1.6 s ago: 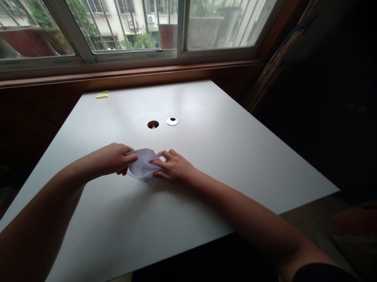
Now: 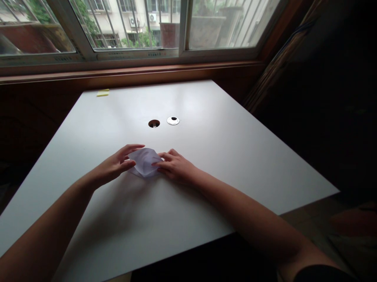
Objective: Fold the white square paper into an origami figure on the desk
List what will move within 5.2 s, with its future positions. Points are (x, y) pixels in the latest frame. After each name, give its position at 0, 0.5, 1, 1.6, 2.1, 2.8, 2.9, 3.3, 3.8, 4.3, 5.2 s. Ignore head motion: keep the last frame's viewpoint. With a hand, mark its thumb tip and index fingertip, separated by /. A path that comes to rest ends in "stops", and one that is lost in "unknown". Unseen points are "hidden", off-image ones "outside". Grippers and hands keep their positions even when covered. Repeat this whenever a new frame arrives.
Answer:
white folded origami paper: (145, 162) (148, 162) (153, 162) (152, 160) (152, 161) (153, 161) (153, 161) (153, 160) (152, 160) (152, 161) (147, 166)
left hand: (137, 163)/(142, 147) (142, 173)/(144, 161) (143, 173)/(147, 159) (143, 173)/(147, 162) (144, 172)/(148, 160) (146, 171)/(148, 158) (146, 171)/(149, 158) (146, 171)/(148, 160) (146, 171)/(144, 144) (148, 160)/(149, 158) (137, 160)/(136, 160)
right hand: (159, 171)/(152, 167) (158, 172)/(151, 168) (157, 176)/(151, 173) (156, 174)/(150, 172) (157, 176)/(152, 173) (159, 175)/(155, 172) (159, 175)/(155, 173) (157, 176)/(154, 170) (157, 172)/(155, 170) (159, 171)/(157, 168) (160, 170)/(158, 161)

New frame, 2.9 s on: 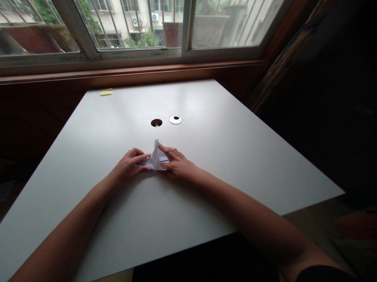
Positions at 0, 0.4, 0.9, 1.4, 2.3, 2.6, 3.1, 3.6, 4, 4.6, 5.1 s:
white folded origami paper: (156, 159) (156, 158) (156, 158) (155, 159) (151, 164) (150, 164) (148, 164) (144, 165) (144, 162) (146, 162) (150, 164)
left hand: (149, 168)/(152, 156) (149, 169)/(151, 158) (150, 169)/(148, 142) (152, 158)/(153, 155) (141, 157)/(140, 157) (149, 169)/(145, 158) (147, 163)/(138, 160) (150, 171)/(133, 157) (150, 169)/(129, 147) (149, 171)/(140, 152) (153, 175)/(147, 154)
right hand: (162, 173)/(158, 170) (160, 174)/(157, 167) (160, 170)/(158, 168) (163, 169)/(160, 166) (164, 168)/(161, 159) (163, 170)/(160, 161) (164, 166)/(162, 162) (164, 167)/(160, 163) (163, 167)/(160, 162) (164, 167)/(160, 162) (160, 172)/(155, 161)

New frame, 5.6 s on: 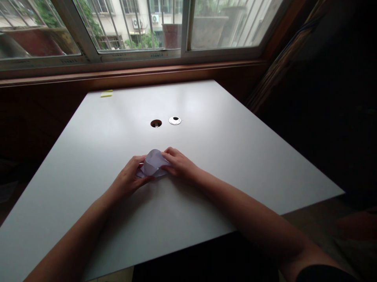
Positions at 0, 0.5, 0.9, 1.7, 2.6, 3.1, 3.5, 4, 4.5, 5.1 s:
white folded origami paper: (154, 163) (150, 164) (144, 163) (138, 166) (138, 170) (141, 167) stops
left hand: (152, 177)/(150, 158) (151, 177)/(150, 160) (148, 173)/(140, 149) (138, 164)/(127, 145) unknown
right hand: (162, 168)/(157, 156) (161, 166)/(155, 160) (157, 173)/(152, 160) (159, 179)/(146, 172) (161, 180)/(148, 177) (159, 179)/(150, 174) (159, 180)/(150, 175) (160, 178)/(150, 177) (162, 178)/(154, 178) (158, 183)/(153, 179)

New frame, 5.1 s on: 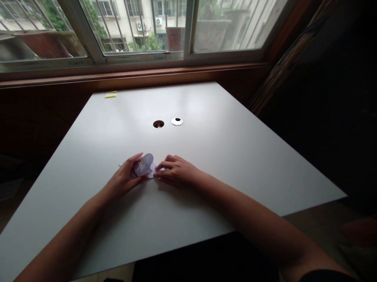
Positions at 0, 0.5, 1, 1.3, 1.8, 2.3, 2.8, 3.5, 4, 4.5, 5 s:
white folded origami paper: (146, 166) (147, 165) (146, 164) (145, 165) (148, 166) (148, 166) (147, 166) (146, 166) (143, 170) (141, 172) (141, 173)
left hand: (146, 176)/(142, 156) (148, 175)/(145, 161) (148, 171)/(145, 162) (147, 171)/(144, 165) (147, 173)/(149, 162) (148, 173)/(147, 156) (146, 170)/(147, 158) (147, 165)/(145, 150) (140, 158)/(139, 145) (138, 156)/(135, 154) (130, 156)/(136, 149)
right hand: (160, 180)/(155, 177) (161, 175)/(163, 173) (160, 174)/(156, 172) (160, 175)/(154, 173) (158, 175)/(149, 162) (158, 176)/(147, 164) (157, 175)/(143, 165) (157, 177)/(145, 166) (156, 179)/(149, 167) (156, 180)/(153, 174) (158, 177)/(157, 174)

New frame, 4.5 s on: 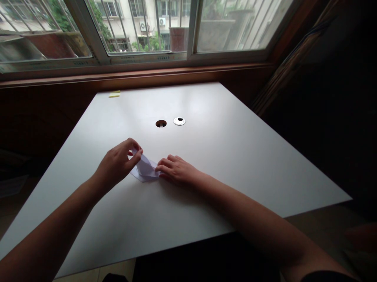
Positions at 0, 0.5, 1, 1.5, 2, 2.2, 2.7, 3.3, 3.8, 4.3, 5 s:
white folded origami paper: (145, 168) (146, 169) (148, 167) (152, 162) (151, 159) (151, 158) (154, 156) (156, 155) (155, 155) (159, 156) (162, 161)
left hand: (143, 152)/(140, 151) (135, 152)/(141, 146) (131, 153)/(135, 148) (129, 154)/(131, 146) (125, 152)/(133, 157) (127, 155)/(134, 155) (134, 162)/(143, 154) (142, 154)/(142, 156) (141, 147)/(137, 143) (146, 151)/(151, 151) (150, 156)/(154, 153)
right hand: (160, 177)/(156, 171) (162, 174)/(160, 172) (164, 171)/(162, 165) (165, 166)/(162, 162) (169, 161)/(168, 161) (170, 159)/(169, 159) (171, 158)/(171, 157) (170, 160)/(173, 158) (170, 163)/(172, 161) (170, 157)/(172, 160) (169, 159)/(163, 155)

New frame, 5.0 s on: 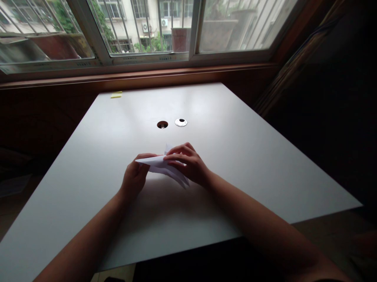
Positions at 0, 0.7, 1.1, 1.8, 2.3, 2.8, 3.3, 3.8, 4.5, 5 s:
white folded origami paper: (163, 166) (164, 166) (164, 166) (165, 168) (165, 170) (165, 168) (163, 168) (162, 167) (163, 170) (162, 174)
left hand: (150, 161)/(155, 157) (155, 165)/(160, 159) (158, 169)/(159, 160) (155, 166)/(157, 161) (153, 165)/(158, 161) stops

